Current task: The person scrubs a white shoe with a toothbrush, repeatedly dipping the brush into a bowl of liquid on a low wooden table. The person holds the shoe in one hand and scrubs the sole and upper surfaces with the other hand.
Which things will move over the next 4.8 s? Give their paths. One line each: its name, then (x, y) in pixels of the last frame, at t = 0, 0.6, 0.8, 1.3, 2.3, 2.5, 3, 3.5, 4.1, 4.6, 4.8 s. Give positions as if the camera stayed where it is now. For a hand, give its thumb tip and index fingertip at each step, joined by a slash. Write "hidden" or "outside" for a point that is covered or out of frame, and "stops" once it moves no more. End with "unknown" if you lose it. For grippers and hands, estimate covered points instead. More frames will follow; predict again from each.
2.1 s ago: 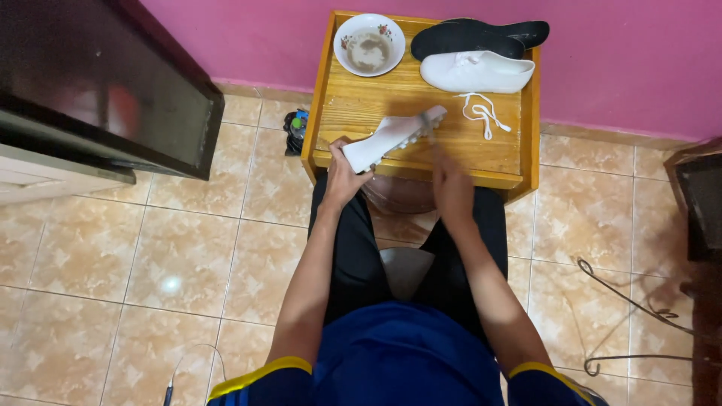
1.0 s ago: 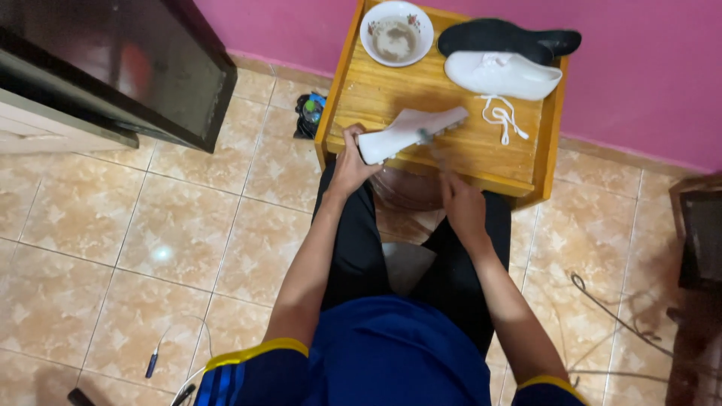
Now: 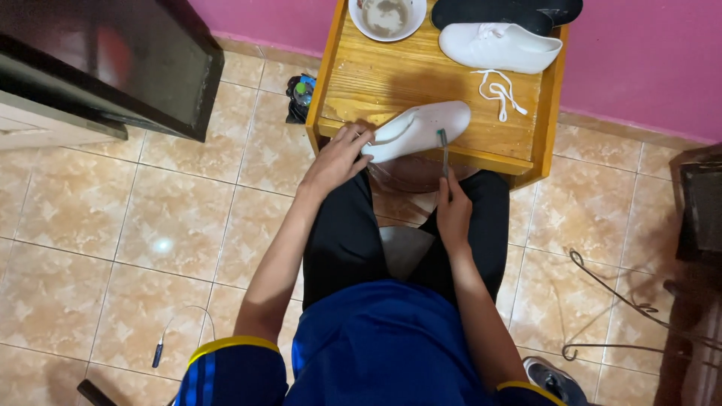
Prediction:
toothbrush with teal head: (444, 158) (445, 158) (445, 157) (446, 157) (462, 155) (449, 155) stops
left hand: (370, 158)/(372, 143) (366, 137)/(362, 135) (365, 138)/(362, 138) (353, 127)/(357, 130) (367, 148)/(369, 149) (364, 148)/(369, 148) (372, 148)/(369, 150) (379, 149)/(383, 152) (383, 150)/(383, 153) (393, 148)/(395, 142) (398, 145)/(400, 139)
right hand: (443, 182)/(449, 166) (445, 181)/(450, 166) (446, 181)/(449, 167) (446, 181)/(449, 168) (456, 180)/(464, 169) (446, 182)/(451, 167) stops

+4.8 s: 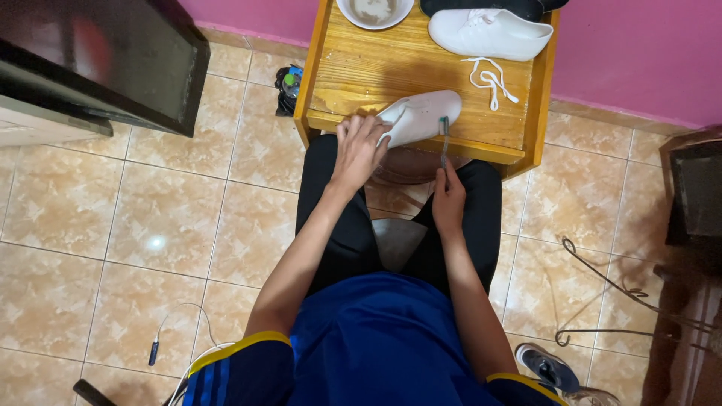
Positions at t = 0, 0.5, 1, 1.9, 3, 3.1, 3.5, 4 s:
toothbrush with teal head: (446, 144) (445, 144) (445, 144) (446, 144) (445, 145) (446, 145) (447, 144) (372, 124)
left hand: (389, 136)/(390, 130) (384, 142)/(382, 137) (379, 141)/(375, 141) (373, 142)/(383, 136) (367, 147)/(381, 139) (369, 147)/(379, 140) (355, 135)/(362, 126) (355, 138)/(352, 140)
right hand: (443, 170)/(447, 156) (443, 171)/(446, 157) (443, 171)/(446, 157) (443, 170)/(446, 155) (443, 171)/(446, 156) (442, 171)/(446, 157) (441, 165)/(451, 151) (369, 147)/(376, 136)

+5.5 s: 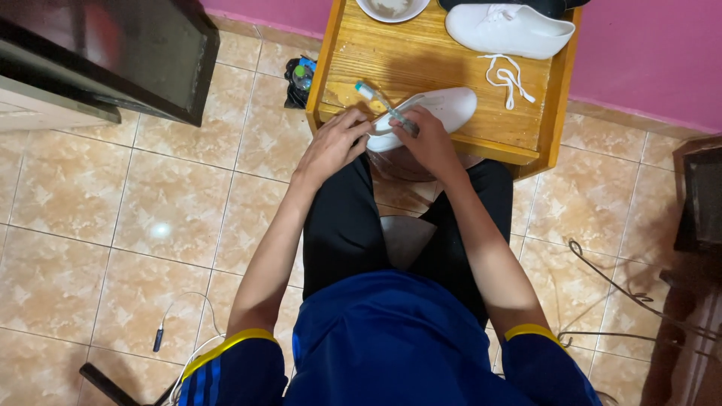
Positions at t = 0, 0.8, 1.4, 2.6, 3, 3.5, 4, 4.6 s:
white unlaced shoe: (424, 114) (425, 113) (424, 117) (416, 97) (411, 93) stops
toothbrush with teal head: (386, 105) (386, 115) (462, 133) (386, 146) (406, 126) (445, 114) (381, 144) (453, 100)
left hand: (368, 135)/(370, 135) (377, 139)/(375, 136) (388, 152)/(365, 111) (385, 140)/(370, 104) (376, 132)/(361, 96) (378, 134)/(361, 93) (383, 129)/(360, 95) (382, 129)/(358, 88)
right hand: (389, 129)/(397, 126) (395, 131)/(398, 130) (462, 155)/(450, 147) (403, 162)/(392, 141) (421, 157)/(417, 133) (444, 143)/(450, 119) (393, 162)/(393, 147) (455, 130)/(457, 107)

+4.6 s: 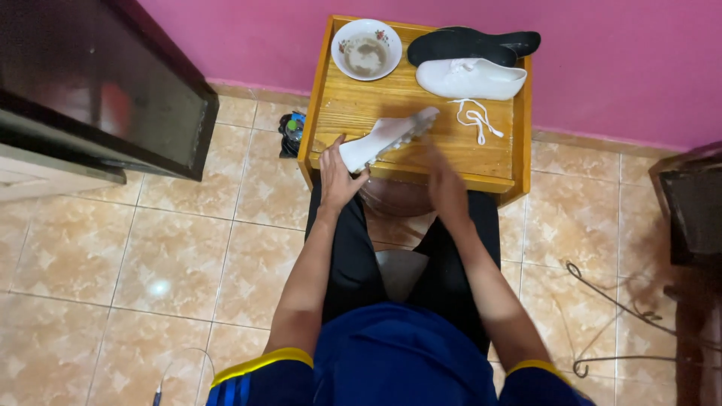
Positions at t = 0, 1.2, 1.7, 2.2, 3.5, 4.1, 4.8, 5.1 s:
toothbrush with teal head: (426, 139) (417, 156) (377, 183) (422, 155) (438, 146) (394, 164) (426, 142) (434, 141)
right hand: (431, 165)/(430, 145) (421, 188)/(421, 163) (393, 208)/(382, 182) (423, 188)/(427, 161) (440, 176)/(438, 156) (406, 194)/(399, 171) (431, 169)/(432, 147) (437, 172)/(436, 150)

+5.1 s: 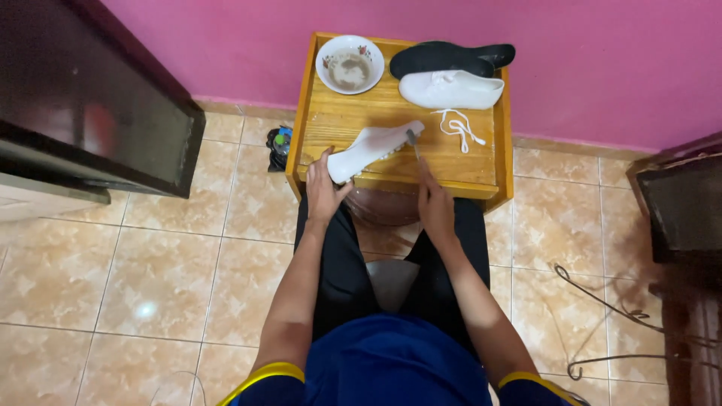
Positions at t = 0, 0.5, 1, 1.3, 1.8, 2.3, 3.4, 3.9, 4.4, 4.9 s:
toothbrush with teal head: (419, 153) (430, 141) (353, 192) (351, 192) (367, 181) (419, 151) (431, 141) (424, 144) (362, 183) (362, 182)
right hand: (423, 183)/(421, 162) (433, 164)/(433, 144) (369, 215)/(358, 191) (368, 217)/(358, 194) (376, 210)/(371, 184) (419, 176)/(418, 159) (435, 163)/(433, 144) (429, 167)/(432, 175) (375, 213)/(369, 190) (374, 209)/(368, 184)

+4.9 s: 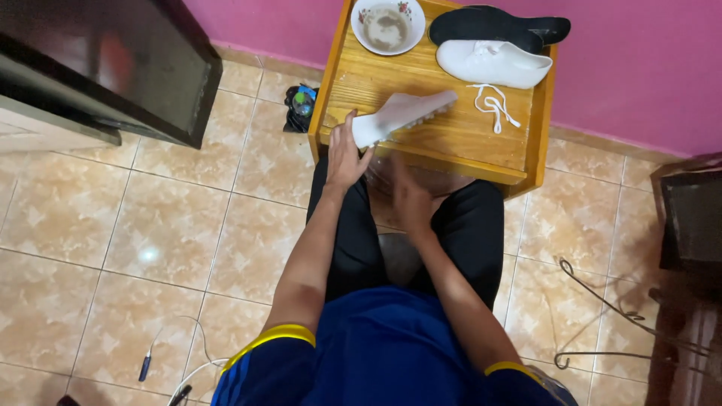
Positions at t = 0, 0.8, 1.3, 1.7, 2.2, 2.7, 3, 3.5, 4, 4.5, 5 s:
toothbrush with teal head: (390, 149) (380, 152) (379, 157) (448, 118) (418, 134) (461, 111) (463, 106) (439, 129) (387, 149) stops
right hand: (399, 179)/(397, 152) (389, 181)/(386, 158) (388, 184)/(385, 164) (449, 148)/(451, 129) (424, 166)/(424, 148) (461, 136)/(461, 125) (460, 132)/(459, 134) (441, 149)/(441, 129) (398, 181)/(401, 157) (395, 181)/(394, 157) (394, 182)/(393, 157)

